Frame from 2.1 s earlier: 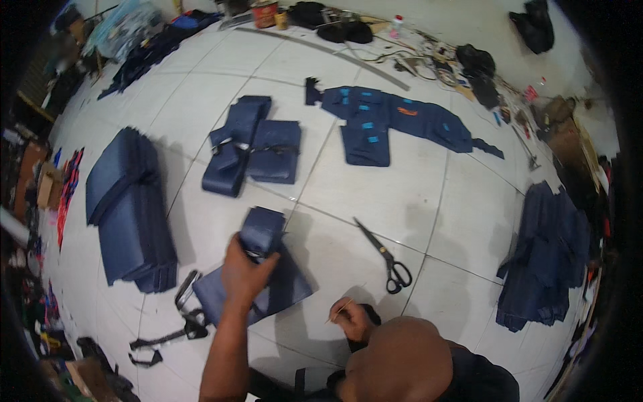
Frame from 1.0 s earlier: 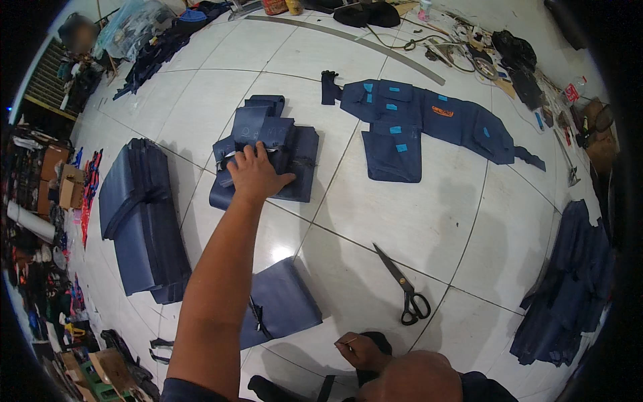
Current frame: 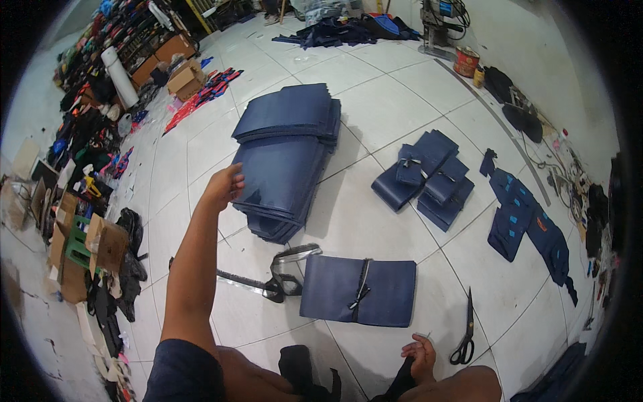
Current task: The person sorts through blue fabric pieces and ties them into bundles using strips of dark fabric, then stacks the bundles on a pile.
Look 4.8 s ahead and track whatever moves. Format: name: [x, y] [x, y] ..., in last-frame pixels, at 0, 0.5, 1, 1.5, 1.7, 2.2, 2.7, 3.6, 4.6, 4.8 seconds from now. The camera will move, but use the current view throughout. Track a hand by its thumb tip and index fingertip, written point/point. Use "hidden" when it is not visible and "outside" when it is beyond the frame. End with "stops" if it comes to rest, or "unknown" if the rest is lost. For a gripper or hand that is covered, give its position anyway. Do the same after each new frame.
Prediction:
wide tied blue fabric bundle: [359, 290] [359, 290] [359, 290] [361, 290] [363, 291] [382, 283] [375, 284] stops
stack of rectangular blue fabric sheets: [285, 111] [285, 111] [285, 111] [285, 111] [285, 111] [285, 111] [285, 111] [284, 115] [230, 68] [225, 31]
left hand: [240, 165]/[243, 170] [214, 197]/[214, 203] [230, 238]/[234, 240] [321, 302]/[302, 292] [323, 304]/[307, 291] [292, 201]/[283, 204] [283, 173]/[266, 165] [282, 174]/[266, 166] [288, 173]/[271, 166] [289, 170]/[271, 163]
right hand: [422, 344]/[414, 337] [416, 341]/[409, 338] [429, 288]/[434, 289] [402, 289]/[409, 294] [400, 293]/[412, 291] [428, 278]/[445, 276] [329, 96]/[343, 106] [307, 94]/[329, 104] [213, 40]/[227, 41] outside

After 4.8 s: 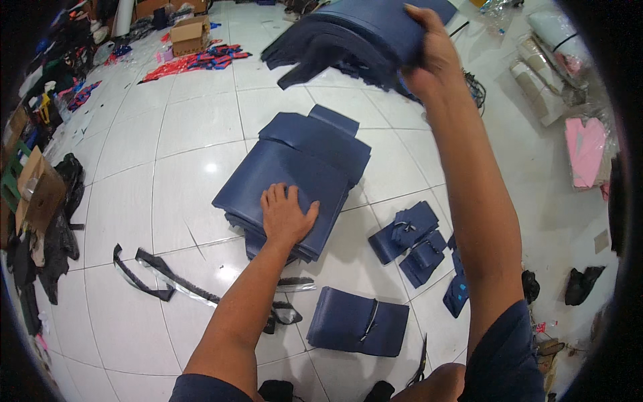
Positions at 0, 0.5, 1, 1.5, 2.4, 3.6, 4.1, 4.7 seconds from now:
stack of rectangular blue fabric sheets: [357, 35] [484, 227] [434, 290] [363, 344] [240, 328] [234, 328] [239, 328] [246, 325]
long black and silver fabric strip: [276, 315] [276, 315] [164, 350] [170, 362] [162, 361] [193, 374] stops
left hand: [314, 204]/[294, 187] [239, 299]/[239, 281] [158, 365]/[147, 353] [237, 309]/[231, 299] [192, 340]/[186, 336] [200, 298]/[190, 291] [207, 301]/[195, 297] [212, 304]/[205, 289]
right hand: [409, 7]/[394, 9] [551, 204]/[533, 177] [509, 264]/[492, 240] [434, 316]/[416, 293] [272, 355]/[282, 342] [255, 353]/[276, 347] [265, 358]/[278, 344] [266, 356]/[277, 331]

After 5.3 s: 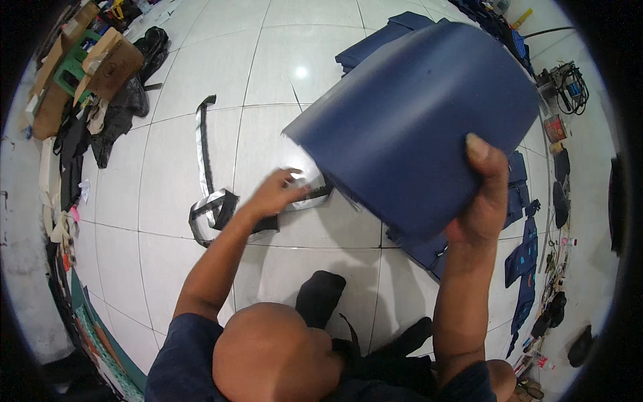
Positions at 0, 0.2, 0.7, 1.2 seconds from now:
stack of rectangular blue fabric sheets: [414, 126] [409, 105] [298, 112] [305, 194]
long black and silver fabric strip: [216, 211] [212, 219] [210, 218] [203, 249]
left hand: [299, 190]/[292, 174] [304, 210]/[304, 195] [268, 212]/[267, 204] [254, 218]/[252, 206]
right hand: [467, 141]/[440, 115] [473, 115]/[450, 99] [328, 134]/[337, 106] [320, 241]/[333, 232]

